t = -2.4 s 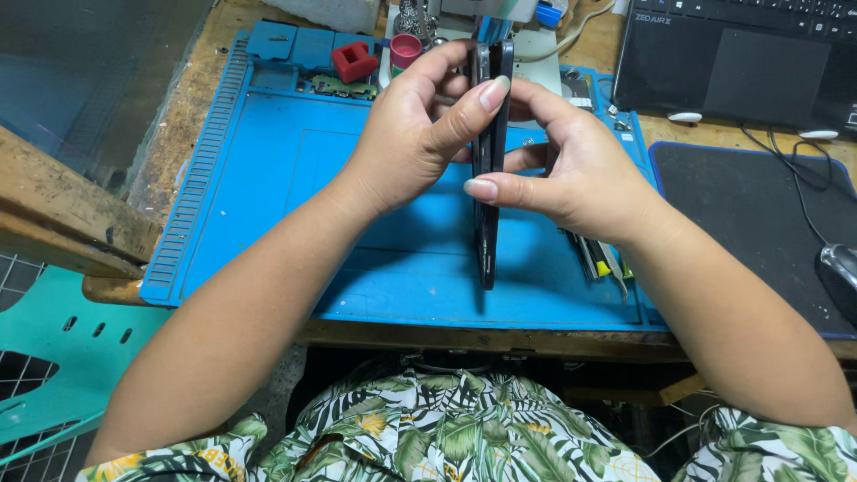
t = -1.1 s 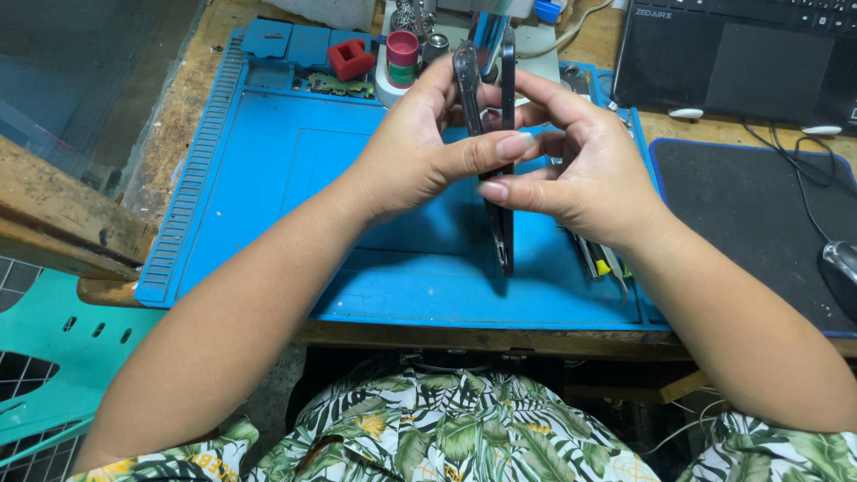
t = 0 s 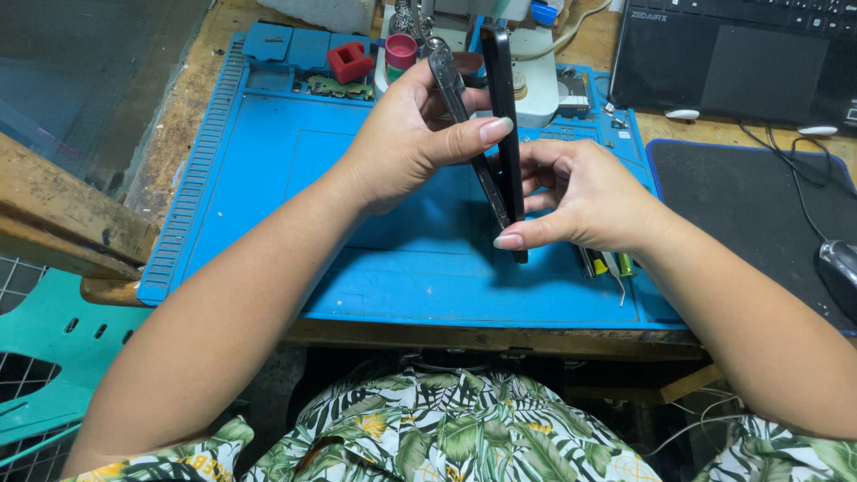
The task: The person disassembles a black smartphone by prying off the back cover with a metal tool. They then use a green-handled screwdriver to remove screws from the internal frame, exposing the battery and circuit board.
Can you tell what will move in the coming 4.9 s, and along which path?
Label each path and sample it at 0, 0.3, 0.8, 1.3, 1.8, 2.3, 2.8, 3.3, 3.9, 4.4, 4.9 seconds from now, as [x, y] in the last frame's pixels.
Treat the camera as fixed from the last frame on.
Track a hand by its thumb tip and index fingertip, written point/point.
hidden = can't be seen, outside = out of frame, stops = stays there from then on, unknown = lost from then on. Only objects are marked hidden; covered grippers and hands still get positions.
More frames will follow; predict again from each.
smartphone body with exposed battery: [474, 154] [468, 151] [468, 152] [435, 197] [445, 222] [460, 234] [459, 236] [460, 236] [457, 228] [472, 204] [476, 191]
black phone back cover: [506, 145] [509, 146] [518, 125] [526, 114] [504, 130] [477, 105] [474, 98] stops
left hand: [491, 132]/[481, 67] [489, 125]/[483, 66] [491, 171]/[442, 39] [416, 243]/[407, 112] [417, 268]/[395, 158] [425, 280]/[411, 177] [421, 276]/[409, 161] [415, 275]/[411, 171] [424, 286]/[417, 180] [449, 231]/[444, 217] [448, 272]/[402, 175]
right hand: [507, 245]/[490, 178] [510, 250]/[493, 195] [540, 222]/[504, 171] [559, 205]/[517, 174] [558, 143]/[537, 135] [524, 85]/[526, 71] [508, 98]/[518, 57] [564, 84]/[585, 25] [530, 234]/[503, 183] [531, 131]/[517, 84] [494, 169]/[468, 133]

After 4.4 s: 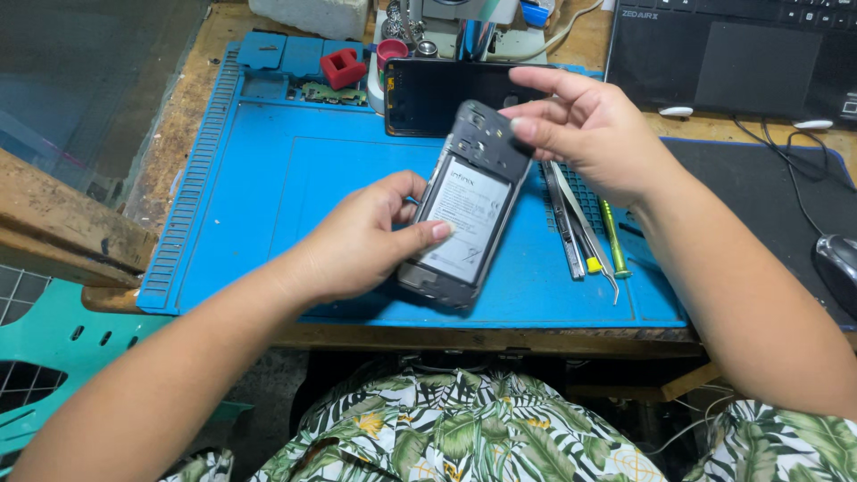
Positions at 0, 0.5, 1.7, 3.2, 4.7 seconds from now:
smartphone body with exposed battery: [466, 205] [469, 191] [472, 233] stops
left hand: [443, 231]/[438, 218] [443, 272]/[396, 177] [433, 280]/[410, 191] [436, 286]/[418, 192] [436, 286]/[417, 190]
right hand: [522, 132]/[508, 86] [486, 169]/[460, 135] [657, 56]/[659, 36] [613, 148]/[608, 133] [632, 196]/[612, 180]

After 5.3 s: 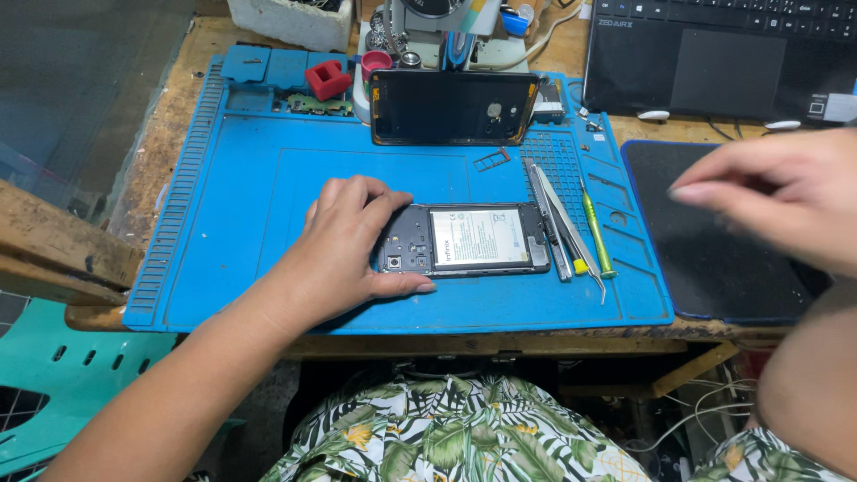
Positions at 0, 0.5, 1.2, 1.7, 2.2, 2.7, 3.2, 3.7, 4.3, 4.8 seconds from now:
smartphone body with exposed battery: [462, 240] [462, 240] [462, 240] [462, 240] [462, 240] [462, 239] [456, 244] [481, 238] [486, 238] [489, 237]
green-handled screwdriver: [595, 226] [595, 226] [594, 218] [592, 143] [564, 148] [576, 97] [526, 120] [471, 133] [472, 142] [467, 156]
left hand: [426, 293]/[404, 198] [425, 293]/[403, 201] [425, 293]/[405, 195] [423, 286]/[408, 194] [420, 286]/[405, 195] [423, 298]/[402, 183] [394, 289]/[413, 200] [428, 281]/[430, 140] [430, 285]/[429, 137] [426, 285]/[433, 147]
right hand: [693, 199]/[682, 195] [651, 170]/[648, 167] [637, 265]/[601, 246] [592, 150]/[608, 109] [544, 183]/[575, 104] [535, 146]/[599, 52] [497, 165]/[546, 60] [450, 173]/[478, 86] [458, 172]/[477, 99] [464, 167]/[472, 124]

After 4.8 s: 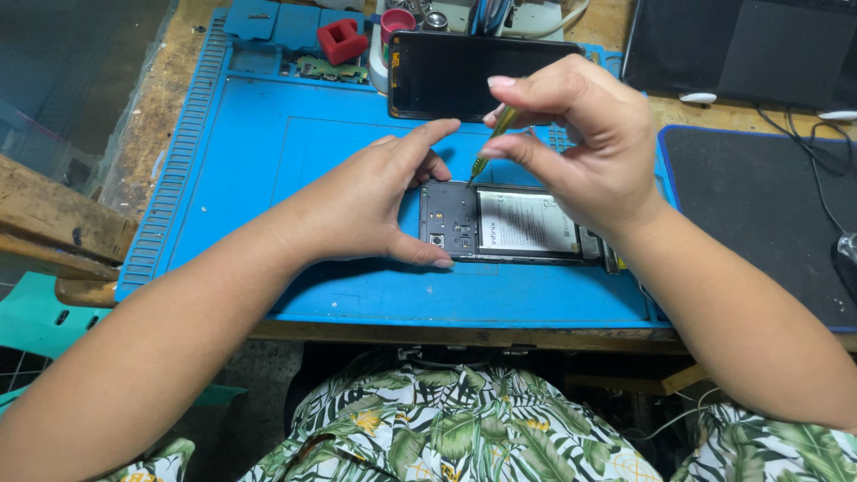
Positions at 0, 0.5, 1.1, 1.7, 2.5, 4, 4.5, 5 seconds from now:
black screwdriver with yellow cap: [612, 228] [612, 228] [612, 228] [630, 238] [671, 190] stops
left hand: [442, 269]/[457, 124] [475, 173]/[492, 147] [491, 165]/[491, 155] [493, 167]/[493, 152] [495, 173]/[485, 156] [479, 164]/[502, 144] [481, 159]/[496, 142] [482, 175]/[485, 146]
right hand: [491, 145]/[504, 98] [498, 126]/[500, 110] [624, 107]/[637, 69] [610, 208]/[623, 168] [576, 133]/[586, 74] [492, 132]/[497, 96] [492, 132]/[496, 89] [494, 135]/[490, 95]

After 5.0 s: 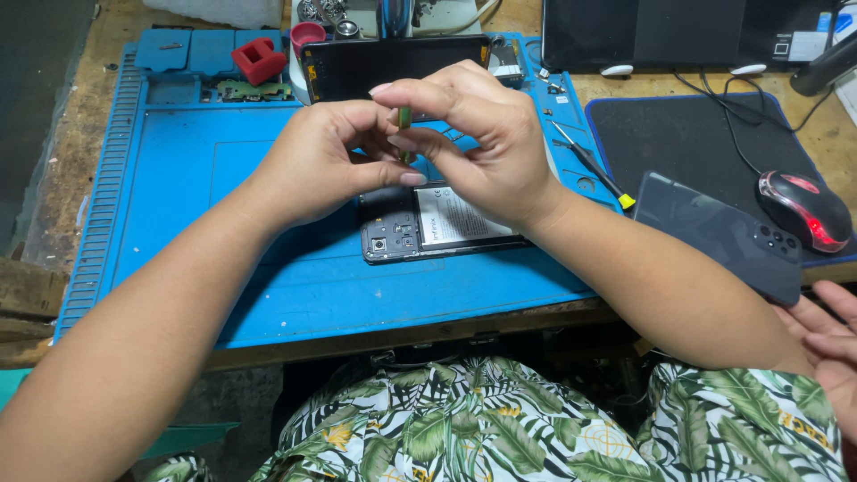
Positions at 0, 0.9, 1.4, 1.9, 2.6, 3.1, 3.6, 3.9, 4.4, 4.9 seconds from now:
green-handled screwdriver: [404, 137] [404, 144] [407, 169] [407, 138] stops
left hand: [409, 178]/[409, 149] [401, 169]/[406, 152] [404, 162]/[417, 144] [408, 163]/[415, 151] stops
right hand: [407, 138]/[389, 101] [397, 157]/[380, 93] [411, 145]/[388, 103] [764, 113]/[801, 73] [801, 308]/[804, 327] [811, 295]/[793, 320] [829, 265]/[799, 263] [763, 193]/[705, 182] [781, 203]/[728, 175] [735, 278]/[703, 232]

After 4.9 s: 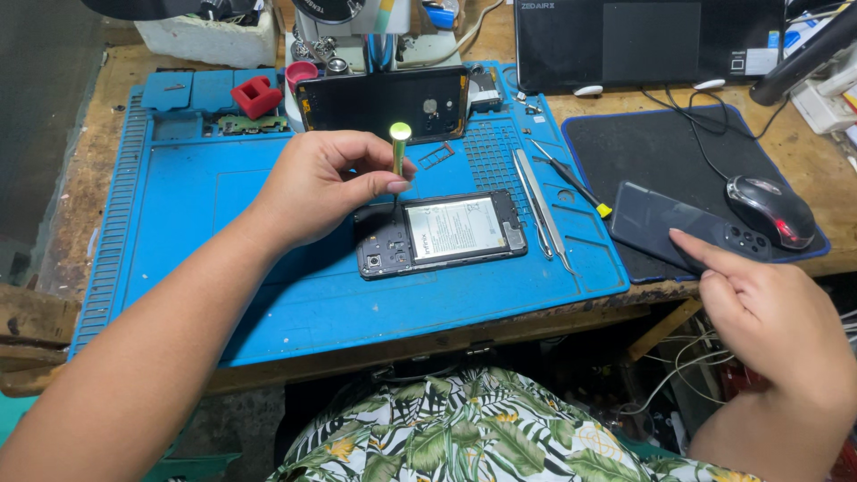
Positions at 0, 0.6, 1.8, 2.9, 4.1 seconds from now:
left hand: [401, 184]/[403, 174] [411, 182]/[384, 167] [388, 152]/[408, 90] [395, 154]/[413, 91] [399, 151]/[414, 87]
right hand: [713, 279]/[680, 236] [695, 264]/[661, 219] [637, 248]/[627, 230] [523, 282]/[511, 239] [643, 275]/[637, 245]

